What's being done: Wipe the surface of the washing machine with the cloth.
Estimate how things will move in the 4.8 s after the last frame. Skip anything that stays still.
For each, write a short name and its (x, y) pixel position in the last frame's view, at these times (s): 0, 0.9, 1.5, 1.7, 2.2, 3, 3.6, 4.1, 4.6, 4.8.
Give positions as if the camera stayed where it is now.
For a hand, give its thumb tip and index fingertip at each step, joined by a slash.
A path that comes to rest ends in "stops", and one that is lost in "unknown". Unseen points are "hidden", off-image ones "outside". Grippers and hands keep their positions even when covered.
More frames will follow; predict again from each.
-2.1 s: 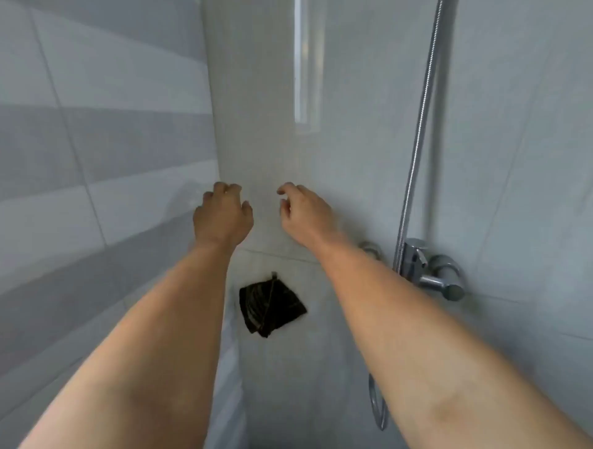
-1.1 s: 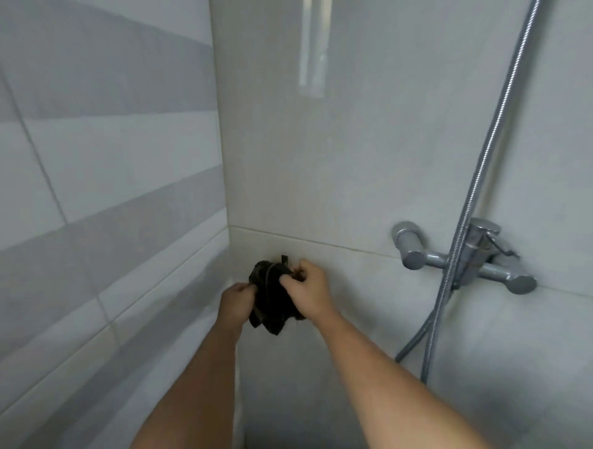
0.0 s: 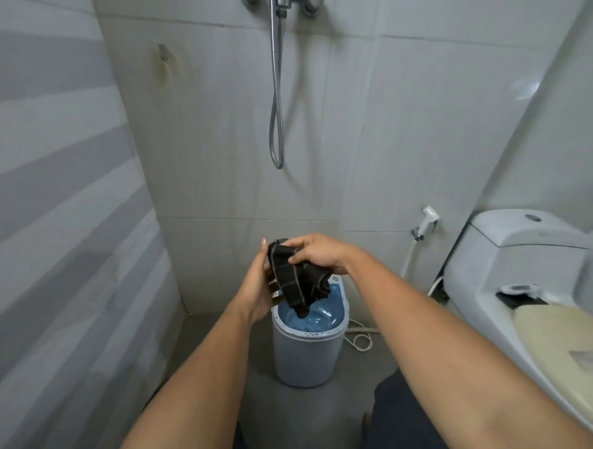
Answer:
dark plaid cloth: (296, 278) (317, 276) (320, 272) (321, 270) (311, 276) (289, 262) (284, 265) (274, 267) (275, 274) (288, 261)
left hand: (272, 242)/(295, 261) (304, 257)/(310, 265) (312, 259)/(299, 266) (312, 270)/(300, 264) (302, 276)/(313, 267) (271, 282)/(261, 289) (268, 303)/(273, 302) stops
right hand: (294, 264)/(276, 255) (335, 265)/(341, 262) (327, 268)/(323, 268) (329, 265)/(323, 268) (313, 267)/(307, 275) (291, 261)/(290, 254) (286, 272)/(289, 265) (284, 275)/(276, 265) (287, 283)/(276, 273) (297, 267)/(291, 258)

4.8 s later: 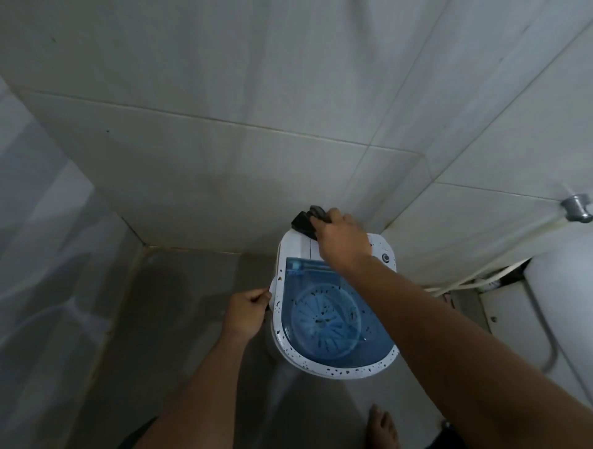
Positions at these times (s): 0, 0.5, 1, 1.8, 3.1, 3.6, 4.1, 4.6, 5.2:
dark plaid cloth: (309, 222) (290, 248) (316, 232) (288, 250) (280, 238) (360, 225) (380, 238) (367, 259) (367, 251)
right hand: (324, 235)/(315, 214) (313, 273)/(297, 242) (333, 252)/(331, 233) (307, 268)/(295, 243) (302, 253)/(286, 239) (371, 240)/(360, 224) (387, 259)/(379, 239) (380, 286)/(370, 264) (375, 278)/(366, 255)

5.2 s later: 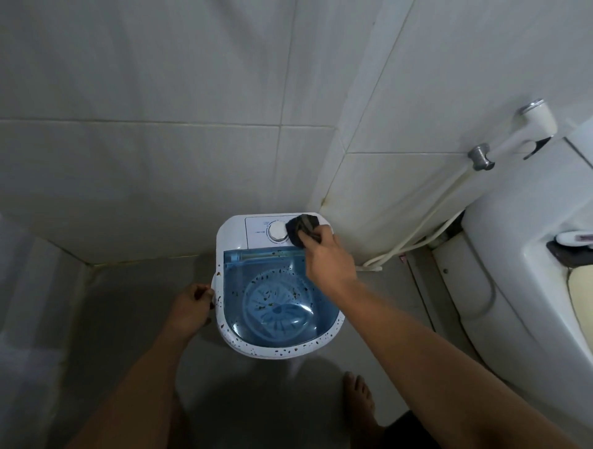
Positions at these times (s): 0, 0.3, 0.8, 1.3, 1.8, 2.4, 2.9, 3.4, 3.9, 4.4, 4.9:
dark plaid cloth: (301, 230) (329, 217) (300, 241) (287, 208) (298, 212) (255, 207) (328, 225) (340, 268) (336, 241) (337, 253) (342, 317)
right hand: (312, 254)/(301, 233) (332, 234)/(332, 216) (315, 268)/(303, 244) (300, 233)/(289, 211) (310, 229)/(300, 213) (273, 218)/(260, 205) (336, 229)/(331, 216) (347, 288)/(341, 269) (341, 251)/(337, 235) (336, 265)/(337, 254) (333, 332)/(342, 312)

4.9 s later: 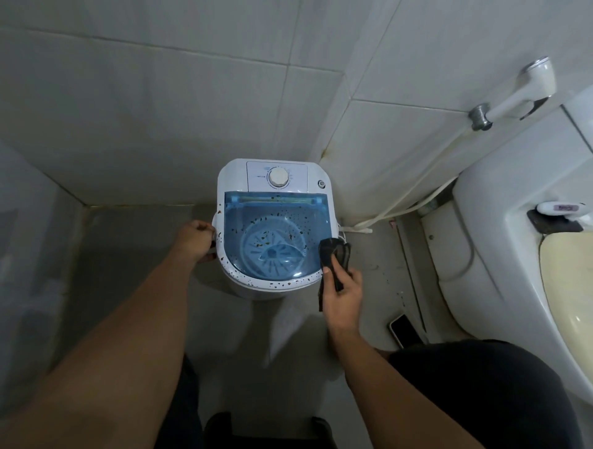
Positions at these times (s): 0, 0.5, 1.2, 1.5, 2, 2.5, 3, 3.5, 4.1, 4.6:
dark plaid cloth: (334, 259) (300, 282) (262, 276) (295, 277) (233, 280) (212, 260) (218, 182) (215, 174) (207, 199) (228, 304)
left hand: (211, 230)/(216, 228) (211, 231)/(215, 227) (210, 231)/(213, 229) (210, 231)/(212, 233) (186, 192)/(216, 228) (180, 194)/(216, 232) (167, 194)/(214, 233) (164, 195)/(210, 235) (155, 195)/(205, 234) (186, 211)/(211, 231)
right hand: (324, 272)/(333, 255) (297, 301)/(297, 282) (265, 296)/(262, 280) (302, 299)/(297, 280) (244, 300)/(237, 285) (221, 274)/(217, 261) (235, 197)/(228, 182) (226, 179)/(218, 169) (226, 203)/(217, 196) (251, 298)/(232, 298)

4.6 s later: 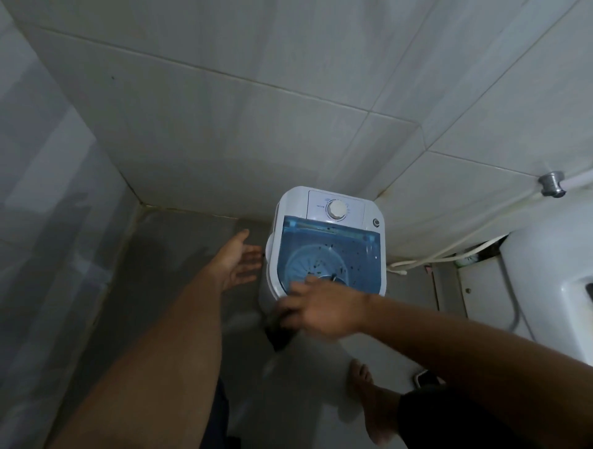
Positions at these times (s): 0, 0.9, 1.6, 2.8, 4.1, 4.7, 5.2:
dark plaid cloth: (278, 330) (335, 232) (293, 229) (305, 312) (354, 281) (358, 241) (355, 217)
left hand: (250, 230)/(266, 252) (269, 253)/(267, 251) stops
right hand: (301, 327)/(283, 324) (341, 257)/(341, 232) (309, 250)/(300, 223) (318, 335)/(310, 309) (359, 309)/(367, 281) (367, 265)/(367, 238) (361, 243)/(360, 215)

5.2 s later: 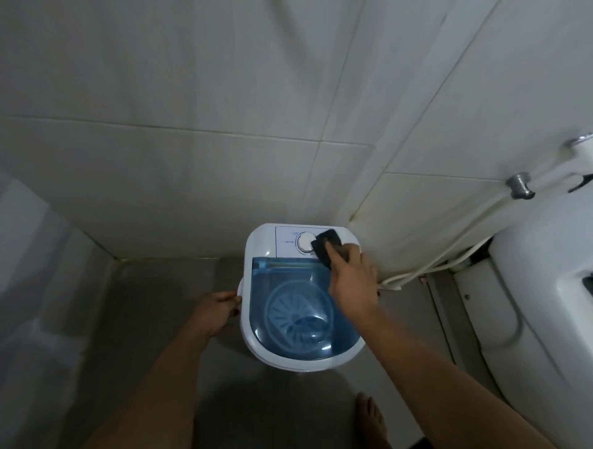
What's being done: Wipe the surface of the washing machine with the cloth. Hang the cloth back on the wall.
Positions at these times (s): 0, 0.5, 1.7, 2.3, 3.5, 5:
dark plaid cloth: (326, 247) (294, 222) (233, 244) (227, 351) hidden hidden
left hand: (241, 301)/(243, 298) (240, 302)/(240, 297) (229, 300)/(242, 302) (184, 273)/(211, 282) unknown
right hand: (337, 274)/(331, 244) (309, 241)/(301, 212) (254, 244)/(228, 231) (257, 368)/(233, 359) unknown

